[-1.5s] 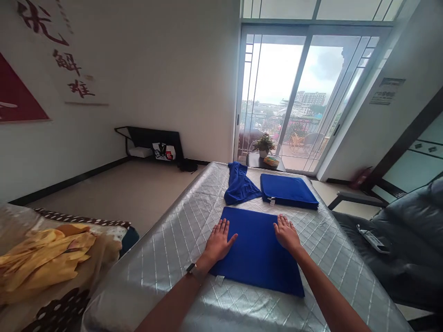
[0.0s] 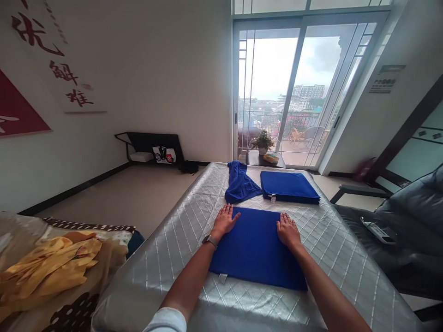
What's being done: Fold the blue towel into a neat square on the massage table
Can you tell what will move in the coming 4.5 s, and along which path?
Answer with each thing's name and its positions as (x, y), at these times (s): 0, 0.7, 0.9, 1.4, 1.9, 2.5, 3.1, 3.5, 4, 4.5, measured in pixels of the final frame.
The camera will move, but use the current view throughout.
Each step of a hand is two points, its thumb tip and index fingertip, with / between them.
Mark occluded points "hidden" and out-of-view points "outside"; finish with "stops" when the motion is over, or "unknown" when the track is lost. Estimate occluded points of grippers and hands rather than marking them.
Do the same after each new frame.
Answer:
left hand: (240, 215)/(232, 206) (289, 233)/(285, 221) (279, 235)/(273, 222) (238, 230)/(230, 218) (276, 236)/(268, 222) (238, 250)/(233, 233) (243, 251)/(234, 234) (293, 277)/(290, 253) (230, 263)/(222, 243) (232, 265)/(222, 242)
right hand: (279, 223)/(282, 214) (281, 236)/(280, 222) (279, 232)/(282, 222) (280, 231)/(281, 220) (281, 248)/(284, 235) (281, 248)/(284, 235) (286, 274)/(290, 257) (286, 275)/(288, 258) (285, 276)/(289, 258) (279, 252)/(283, 239)

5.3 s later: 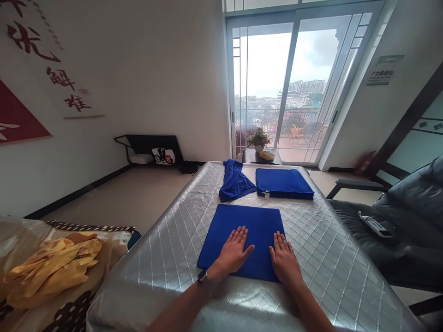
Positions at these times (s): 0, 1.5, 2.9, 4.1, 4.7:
left hand: (252, 247)/(248, 230) (280, 235)/(275, 221) (233, 222)/(225, 212) (233, 213)/(227, 205) (248, 213)/(240, 205)
right hand: (271, 248)/(275, 234) (274, 234)/(273, 222) (269, 217)/(273, 209) (270, 218)/(272, 209) (269, 222)/(273, 214)

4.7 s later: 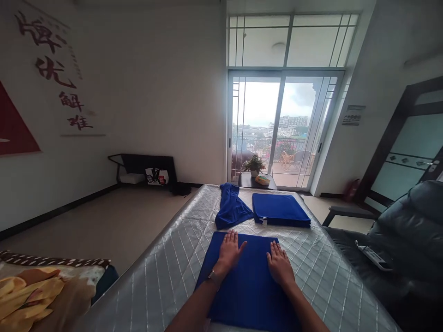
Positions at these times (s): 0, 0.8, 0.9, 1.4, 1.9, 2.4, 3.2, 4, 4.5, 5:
left hand: (247, 241)/(238, 232) (228, 247)/(221, 236) (226, 247)/(220, 236) (226, 247)/(219, 236) (277, 274)/(275, 258) (225, 274)/(220, 257) (279, 306)/(276, 277) (218, 301)/(213, 274) (219, 300)/(212, 275) (278, 280)/(272, 261)

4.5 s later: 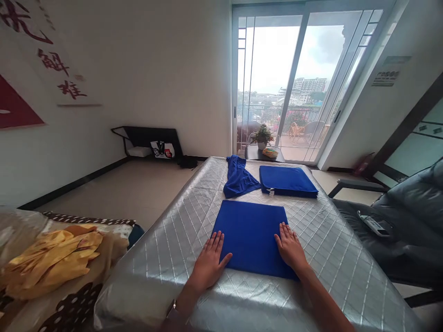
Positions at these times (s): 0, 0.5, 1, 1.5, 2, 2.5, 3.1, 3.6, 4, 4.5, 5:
left hand: (230, 254)/(223, 235) (284, 242)/(278, 227) (231, 233)/(224, 220) (232, 234)/(225, 220) (265, 223)/(259, 212) (251, 211)/(244, 203) (236, 208)/(228, 200) (284, 225)/(279, 215) (255, 220)/(251, 209) (233, 215)/(226, 206) (233, 216)/(226, 207)
right hand: (276, 237)/(280, 225) (278, 239)/(278, 227) (277, 237)/(280, 225) (272, 216)/(276, 208) (273, 216)/(277, 207) (274, 216)/(276, 208) (275, 225)/(278, 215) (278, 230)/(277, 217) (276, 226)/(279, 216) (276, 227)/(279, 217) (277, 232)/(279, 221)

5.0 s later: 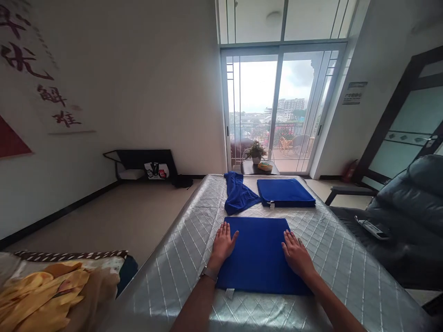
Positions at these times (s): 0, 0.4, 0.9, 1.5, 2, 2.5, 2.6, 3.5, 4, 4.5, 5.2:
left hand: (237, 232)/(229, 224) (245, 235)/(236, 224) (283, 251)/(277, 237) (240, 259)/(231, 243) (292, 279)/(286, 255) (236, 275)/(230, 254) (234, 277)/(227, 255) (257, 268)/(247, 247) (275, 261)/(269, 242) (243, 257)/(234, 241) (264, 246)/(255, 232)
right hand: (283, 245)/(283, 233) (283, 249)/(284, 237) (284, 251)/(283, 238) (284, 256)/(284, 241) (287, 275)/(286, 258) (288, 275)/(288, 258) (287, 275)/(288, 257) (282, 254)/(284, 240) (284, 254)/(285, 241) (283, 253)/(283, 240) (278, 232)/(280, 222)

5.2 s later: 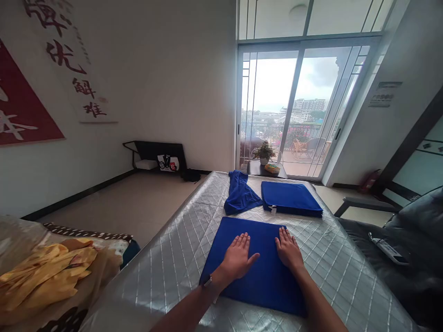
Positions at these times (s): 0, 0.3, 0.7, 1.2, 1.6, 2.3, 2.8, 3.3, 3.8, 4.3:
left hand: (258, 253)/(251, 236) (284, 248)/(278, 234) (237, 230)/(228, 220) (235, 231)/(227, 221) (246, 232)/(238, 221) (246, 226)/(238, 218) (236, 226)/(228, 217) (282, 242)/(274, 229) (245, 238)/(238, 227) (236, 235)/(228, 225)

